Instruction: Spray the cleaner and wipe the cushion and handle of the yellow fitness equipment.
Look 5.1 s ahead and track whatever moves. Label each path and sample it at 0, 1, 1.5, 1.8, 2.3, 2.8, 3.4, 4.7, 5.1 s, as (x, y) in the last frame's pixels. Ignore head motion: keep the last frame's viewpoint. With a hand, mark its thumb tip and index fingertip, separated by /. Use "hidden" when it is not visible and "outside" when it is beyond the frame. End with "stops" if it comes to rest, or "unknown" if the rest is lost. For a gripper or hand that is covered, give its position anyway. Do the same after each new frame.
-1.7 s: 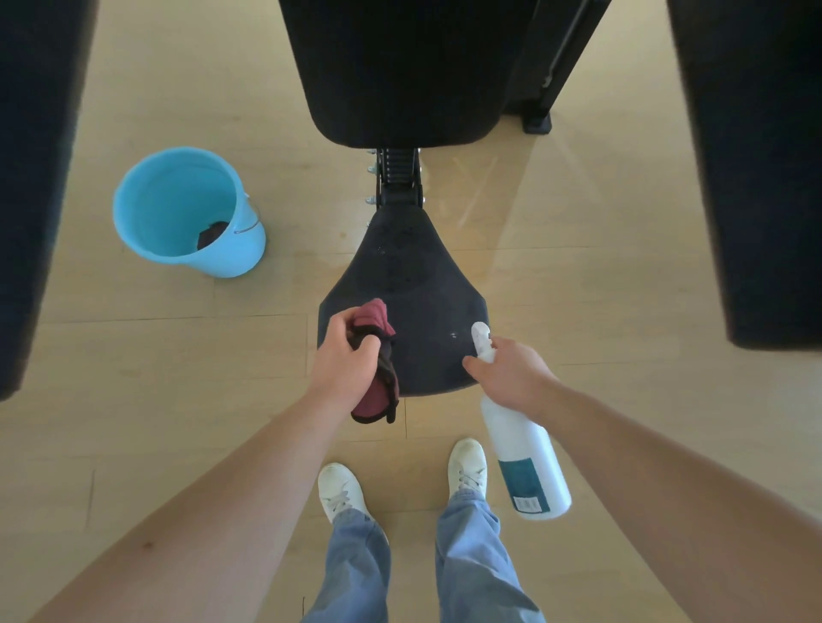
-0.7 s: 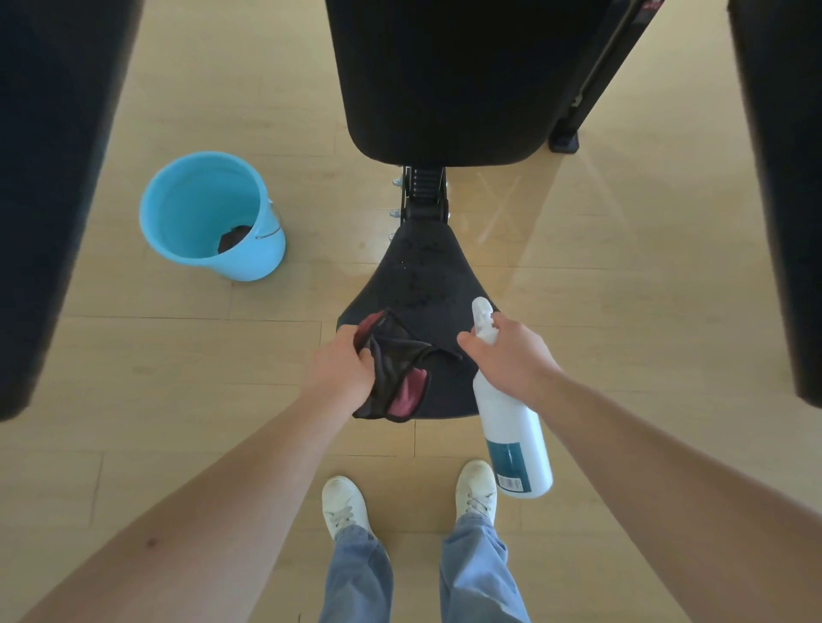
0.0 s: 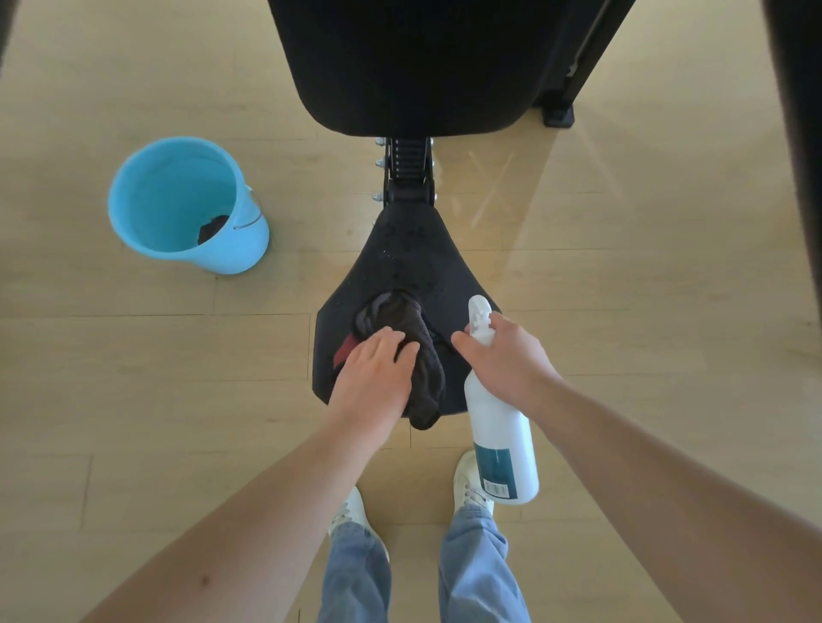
dark grey and pink cloth: (401, 349) (434, 277) (438, 277) (420, 238) (469, 288) (427, 239) (409, 248) (391, 258) (345, 326)
white spray bottle: (498, 414) (539, 349) (524, 335) (530, 324) (546, 330) (528, 332) (492, 316) (482, 319) (452, 352)
left hand: (408, 374)/(412, 328) (476, 299)/(473, 255) (474, 291)/(479, 256) (457, 233)/(453, 215) (486, 304)/(487, 285) (428, 245)/(415, 203) (430, 243)/(415, 205) (400, 278)/(385, 238) (354, 364)/(352, 316)
right hand: (461, 329)/(477, 320) (510, 272)/(518, 271) (490, 262)/(501, 253) (497, 255)/(506, 256) (505, 266)/(514, 269) (481, 265)/(489, 257) (447, 252)/(456, 256) (428, 254)/(434, 243) (392, 288)/(398, 282)

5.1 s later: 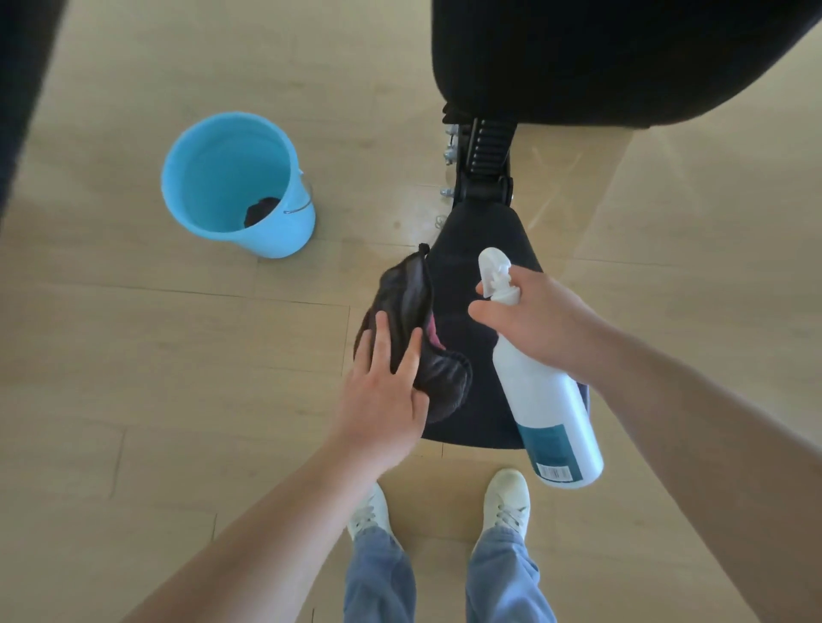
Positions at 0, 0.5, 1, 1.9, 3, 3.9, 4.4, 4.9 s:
dark grey and pink cloth: (408, 337) (432, 309) (442, 382) (532, 394) (461, 380) (475, 294) (517, 398) (418, 413)
white spray bottle: (541, 385) (537, 388) (600, 433) (689, 466) (616, 407) (630, 382) (625, 415) (569, 413)
left hand: (416, 381)/(415, 326) (455, 314)/(444, 270) (486, 440)/(482, 381) (576, 438)/(590, 395) (516, 418)/(489, 344) (539, 322)/(511, 259) (531, 457)/(564, 438) (466, 457)/(462, 462)
right hand: (474, 303)/(480, 295) (484, 307)/(490, 297) (547, 341)/(548, 330) (647, 367)/(643, 356) (554, 316)/(568, 306) (578, 301)/(582, 293) (572, 324)/(589, 327) (518, 328)/(519, 317)

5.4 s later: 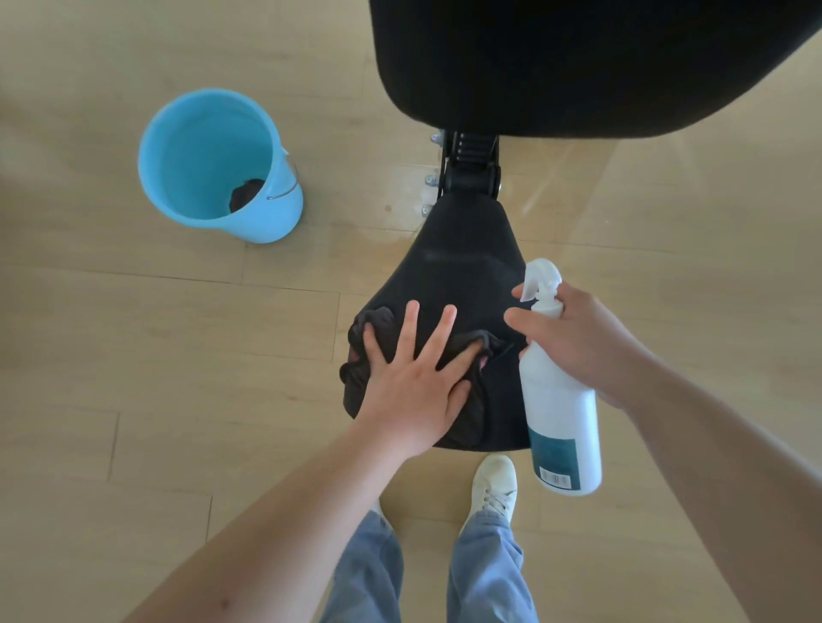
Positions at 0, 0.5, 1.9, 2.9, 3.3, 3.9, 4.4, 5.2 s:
dark grey and pink cloth: (417, 366) (450, 262) (535, 244) (458, 167) (601, 191) outside (664, 98) outside
white spray bottle: (557, 392) (590, 363) (711, 453) (690, 461) outside outside outside outside
left hand: (468, 374)/(475, 334) (493, 249)/(498, 215) (491, 228)/(514, 129) (445, 71)/(421, 64) (601, 85)/(566, 148) (640, 44)/outside (607, 207)/(761, 94) (534, 42)/outside
right hand: (508, 312)/(511, 301) (548, 283)/(550, 268) (700, 251)/(699, 282) (689, 258)/(681, 232) outside unknown

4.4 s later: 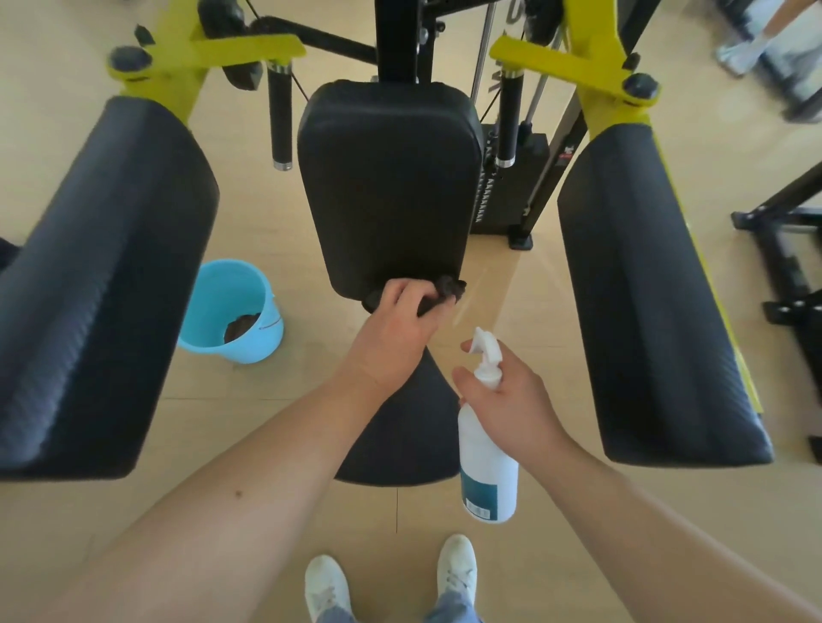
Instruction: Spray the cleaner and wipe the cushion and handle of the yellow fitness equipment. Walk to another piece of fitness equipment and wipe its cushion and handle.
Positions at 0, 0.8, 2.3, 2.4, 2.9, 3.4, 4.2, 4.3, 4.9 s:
dark grey and pink cloth: (421, 294) (372, 268) (418, 329) (402, 332) (160, 503) outside hidden hidden hidden
white spray bottle: (487, 437) (476, 456) (483, 433) (480, 431) (307, 578) outside outside hidden hidden
left hand: (415, 327)/(446, 293) (373, 287)/(387, 274) (396, 337)/(413, 307) (387, 344)/(394, 307) (156, 541)/(150, 472) outside unknown
right hand: (460, 361)/(462, 344) (449, 374)/(453, 363) (447, 345)/(463, 335) (437, 341)/(454, 327) (175, 517)/(182, 441) outside unknown

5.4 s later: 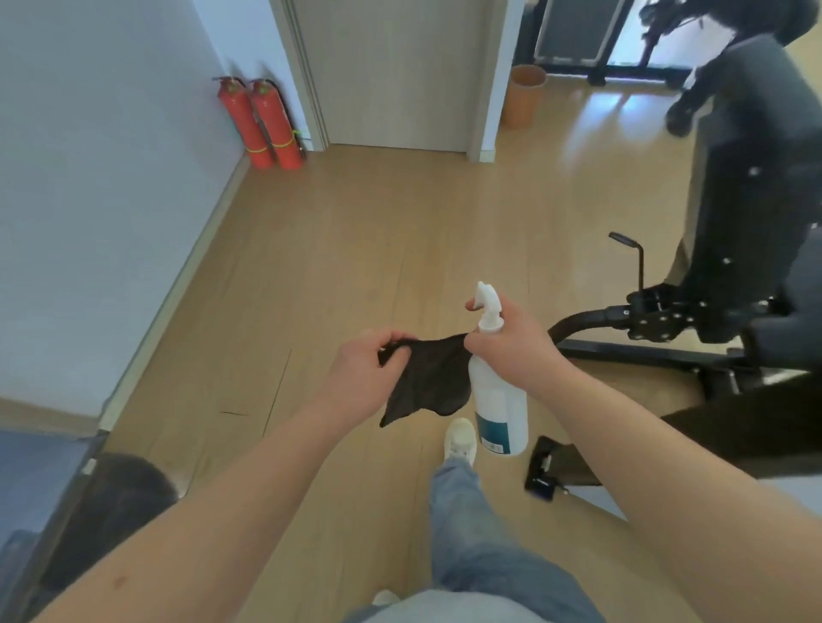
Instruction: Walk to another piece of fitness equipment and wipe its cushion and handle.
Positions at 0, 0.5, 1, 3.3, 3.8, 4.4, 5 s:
dark grey and pink cloth: (428, 376) (464, 158) (538, 46) outside outside outside outside
white spray bottle: (496, 382) (515, 157) (568, 57) outside outside outside outside
left hand: (404, 346)/(421, 341) (439, 156)/(457, 148) (516, 37)/(535, 45) outside outside outside outside
right hand: (466, 333)/(467, 303) (494, 130)/(489, 114) (565, 33)/(569, 21) outside outside outside outside

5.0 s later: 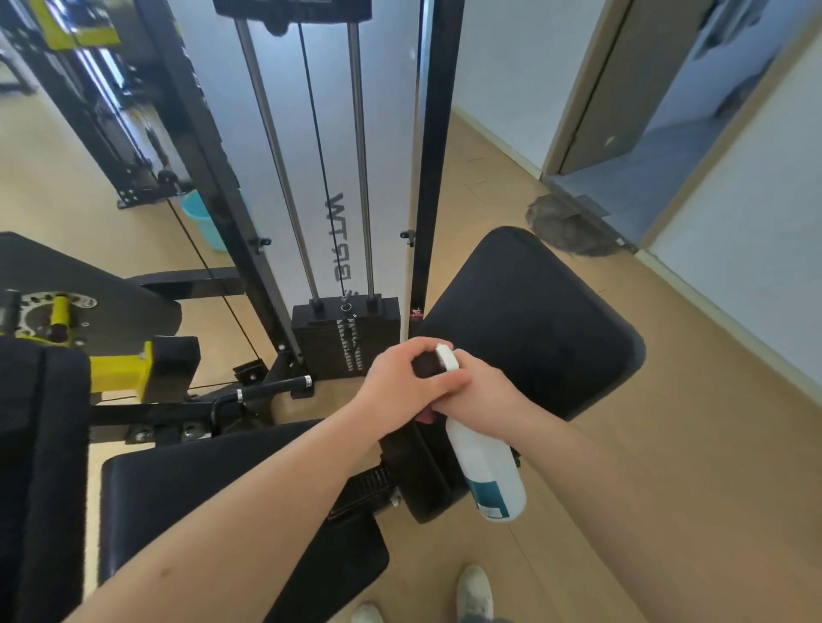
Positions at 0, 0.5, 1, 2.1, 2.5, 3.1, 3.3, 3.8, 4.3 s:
dark grey and pink cloth: (428, 372) (442, 397) (451, 345) (444, 386) (412, 381) (422, 397) (432, 405) (501, 386) (605, 356)
white spray bottle: (480, 444) (493, 469) (503, 401) (510, 459) (467, 423) (503, 482) (523, 514) (581, 488) (674, 429)
left hand: (464, 373)/(452, 342) (480, 367)/(474, 335) (459, 333)/(457, 326) (440, 340)/(440, 342) (402, 338)/(405, 345) (417, 351)/(416, 353) (432, 353)/(429, 355) (498, 333)/(504, 331) (620, 316)/(622, 307)
right hand: (420, 390)/(426, 366) (454, 397)/(465, 369) (470, 339)/(492, 315) (484, 385)/(502, 383) (435, 362)/(452, 353) (466, 415)/(483, 408) (484, 436)/(502, 440) (555, 402)/(578, 382) (645, 348)/(665, 321)

